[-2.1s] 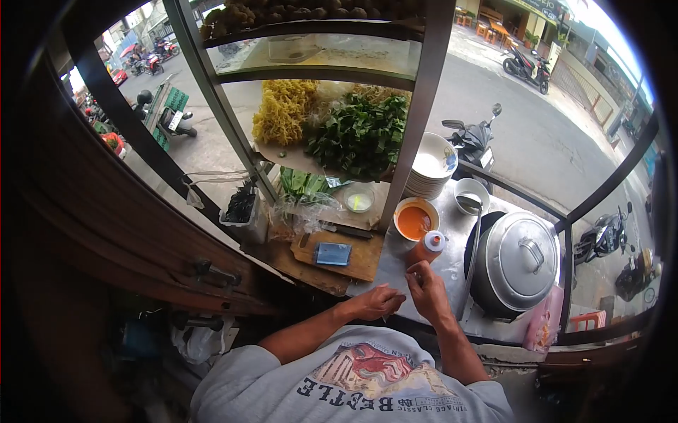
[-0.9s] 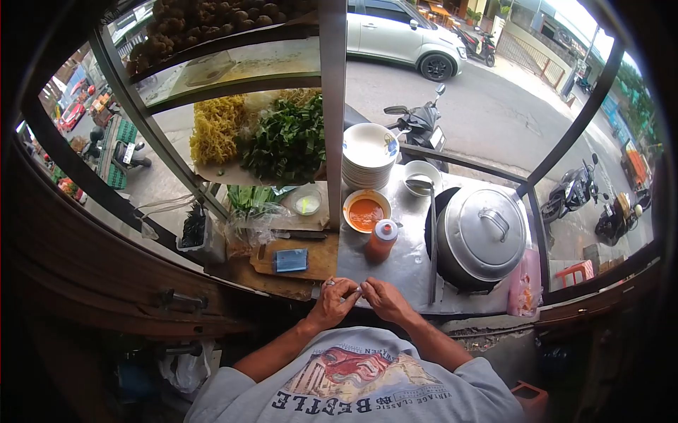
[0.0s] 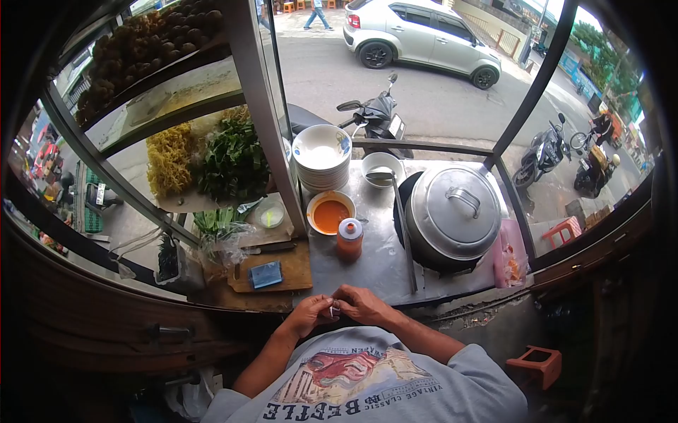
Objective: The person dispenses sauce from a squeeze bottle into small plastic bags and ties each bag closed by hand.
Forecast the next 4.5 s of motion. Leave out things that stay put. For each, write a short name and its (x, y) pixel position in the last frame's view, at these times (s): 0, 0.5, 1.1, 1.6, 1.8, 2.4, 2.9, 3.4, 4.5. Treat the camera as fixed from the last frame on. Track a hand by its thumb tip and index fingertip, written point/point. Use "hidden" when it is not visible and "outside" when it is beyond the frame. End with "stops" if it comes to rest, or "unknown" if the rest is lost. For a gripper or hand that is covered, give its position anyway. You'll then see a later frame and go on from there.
blue pack of plastic bags: (265, 275) (265, 275) (265, 275) (265, 275) (265, 275) (271, 274) (298, 286) (308, 300) (302, 301)
small clear plastic bag: (334, 309) (334, 306) (327, 300) (338, 302) (340, 295) (335, 266) stops
left hand: (329, 300)/(334, 304) (338, 306)/(336, 304) (328, 298)/(334, 298) (334, 302)/(339, 304) (334, 310)/(338, 311) (283, 283)/(270, 275) (296, 287)/(291, 287) (306, 290)/(305, 290) (316, 303)/(315, 289)
right hand: (337, 304)/(337, 297) (341, 308)/(345, 304) (340, 302)/(345, 296) (342, 300)/(348, 293) (346, 290)/(351, 284) (325, 299)/(324, 293) (320, 300)/(313, 287) (317, 304)/(312, 298) (316, 291)/(323, 293)

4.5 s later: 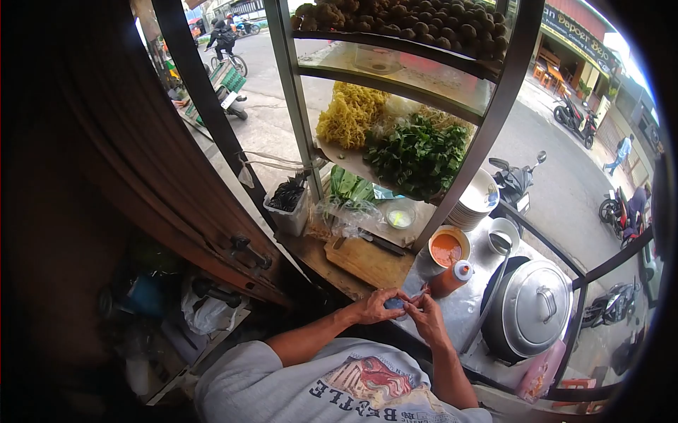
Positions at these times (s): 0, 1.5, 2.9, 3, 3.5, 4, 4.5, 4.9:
blue pack of plastic bags: (393, 305) (390, 298) (369, 255) stops
small clear plastic bag: hidden (410, 300) (395, 293) (409, 297) (414, 307) (419, 307) (433, 301) (436, 300)
left hand: (403, 313)/(407, 301) (406, 306)/(402, 298) (398, 270)/(399, 249) (417, 296)/(424, 273) (418, 310)/(412, 312) (403, 291)/(410, 308) (402, 293)/(398, 301) (410, 288)/(406, 300)
right hand: (407, 303)/(410, 308) (422, 296)/(423, 305) (439, 304)/(439, 307) (434, 307)/(433, 310) (435, 305)/(432, 313) (448, 306)/(442, 311) (459, 304)/(454, 307) (463, 302)/(458, 306)

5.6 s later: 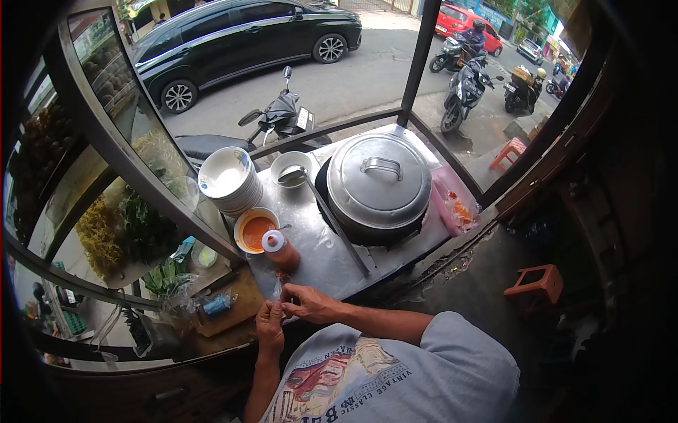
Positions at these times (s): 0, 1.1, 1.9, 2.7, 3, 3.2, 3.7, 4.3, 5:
orange sauce squeeze bottle: (280, 251) (280, 251) hidden (301, 247) (288, 204) (302, 179) (271, 213) (274, 210) (293, 250)
small clear plastic bag: (280, 306) (286, 294) (263, 314) (265, 311) (270, 280) (269, 267) (266, 275) (271, 272) (250, 300)
left hand: (275, 303)/(281, 311) (286, 301)/(287, 303) (265, 312)/(263, 310) (266, 310)/(263, 306) (256, 282)/(261, 279) (244, 269)/(258, 268) (239, 270)/(255, 269) (241, 270)/(259, 272) (222, 307)/(236, 297)
right hand: (283, 306)/(286, 304) (289, 285)/(292, 279) (253, 269)/(244, 247) (312, 247)/(298, 250) (284, 211)/(273, 200) (273, 225)/(265, 162) (254, 236)/(255, 209) (261, 220)/(263, 202) (291, 248)/(287, 229)

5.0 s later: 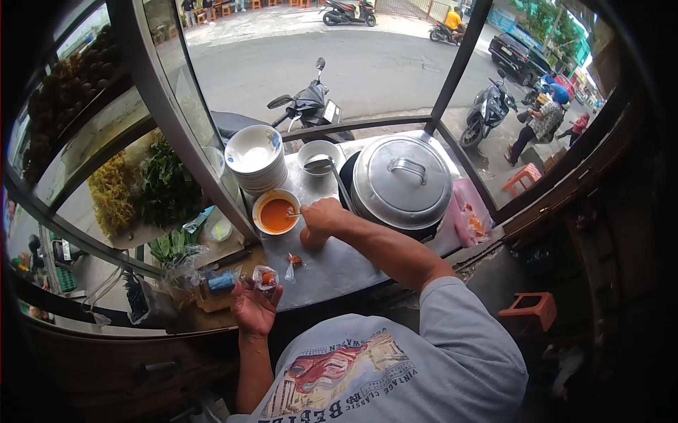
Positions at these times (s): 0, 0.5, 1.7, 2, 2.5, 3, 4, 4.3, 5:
small clear plastic bag: (266, 279) (286, 282) (294, 293) (295, 302) (295, 302) (296, 302) (308, 311) (306, 308) (302, 302)
left hand: (236, 282)/(252, 274) (254, 282)/(273, 278) (282, 286)/(286, 284) (312, 307)/(309, 295) (309, 306)/(312, 315) (287, 298)/(295, 300) (305, 310)/(310, 310) (302, 307)/(306, 308) (292, 302)/(298, 299)
right hand: (312, 233)/(310, 214) (287, 297)/(272, 257) (301, 283)/(301, 272) (294, 297)/(292, 289) (308, 307)/(304, 299) (305, 311)/(306, 304) (306, 307)/(307, 303) (306, 308)/(307, 303) (304, 303)/(306, 296)

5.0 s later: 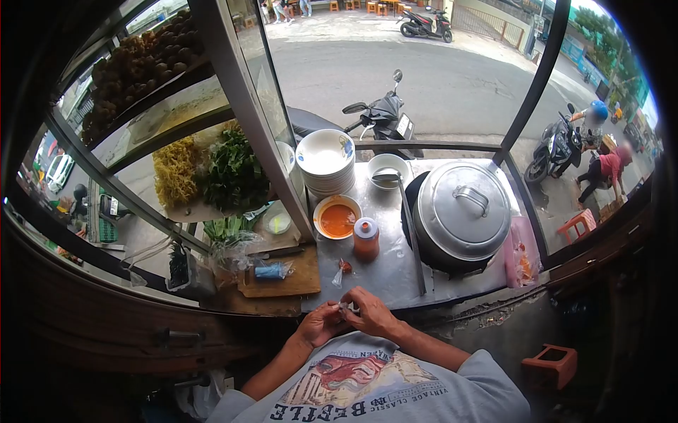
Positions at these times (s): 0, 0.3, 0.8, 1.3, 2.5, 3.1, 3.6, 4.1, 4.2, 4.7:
small clear plastic bag: (343, 309) (345, 309) (353, 294) (348, 270) hidden hidden (353, 275) stops
small clear plastic bag: hidden hidden hidden hidden (342, 285) (342, 274) (342, 272) (332, 263) (331, 275) (333, 274)
left hand: (333, 306)/(339, 305) (335, 303)/(346, 303) (340, 313)/(345, 313) (280, 272)/(276, 267) (328, 280)/(330, 286) (312, 280)/(315, 286) (315, 282)/(318, 293) (320, 280)/(327, 287) (325, 283)/(333, 291) (330, 285)/(329, 296)
right hand: (345, 311)/(349, 304) (345, 311)/(348, 305) (352, 295)/(355, 290) (343, 291)/(342, 282) (348, 259)/(347, 271) (366, 243)/(364, 261) (368, 246)/(363, 262) (338, 280)/(345, 276) (332, 291)/(338, 284) (340, 289)/(340, 284)

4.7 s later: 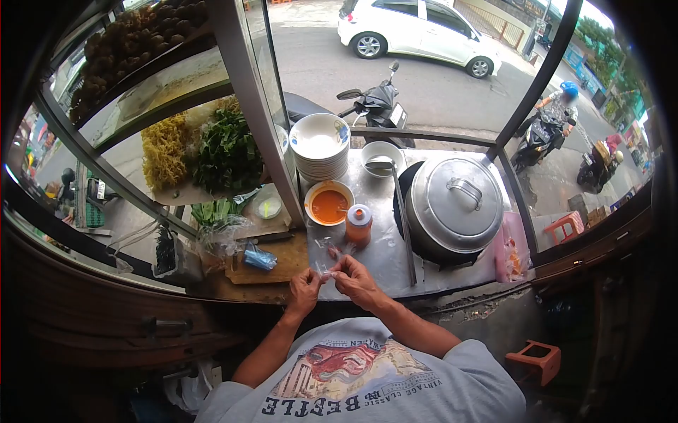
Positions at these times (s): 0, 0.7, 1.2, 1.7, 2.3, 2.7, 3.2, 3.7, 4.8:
orange sauce squeeze bottle: (358, 226) (358, 226) (358, 226) (359, 220) (382, 240) (392, 223) (416, 186) (394, 192) (393, 193)
small clear plastic bag: (325, 261) (330, 267) (327, 274) (317, 282) (308, 291) (314, 273) (353, 248) (348, 252) (303, 261)
left hand: (321, 273)/(320, 284) (326, 270)/(317, 268) (325, 270)/(325, 270) (320, 278)/(316, 277) (308, 288)/(303, 287) (317, 268)/(311, 270) (330, 237)/(340, 243) (321, 236)/(332, 245) (279, 257)/(294, 255)
right hand: (333, 277)/(332, 272) (337, 272)/(338, 277) (337, 271)/(338, 261) (338, 245)/(341, 227) (379, 250)/(391, 235) (405, 230)/(378, 224) (379, 218)/(390, 179) (362, 219)/(372, 189) (386, 210)/(398, 195)

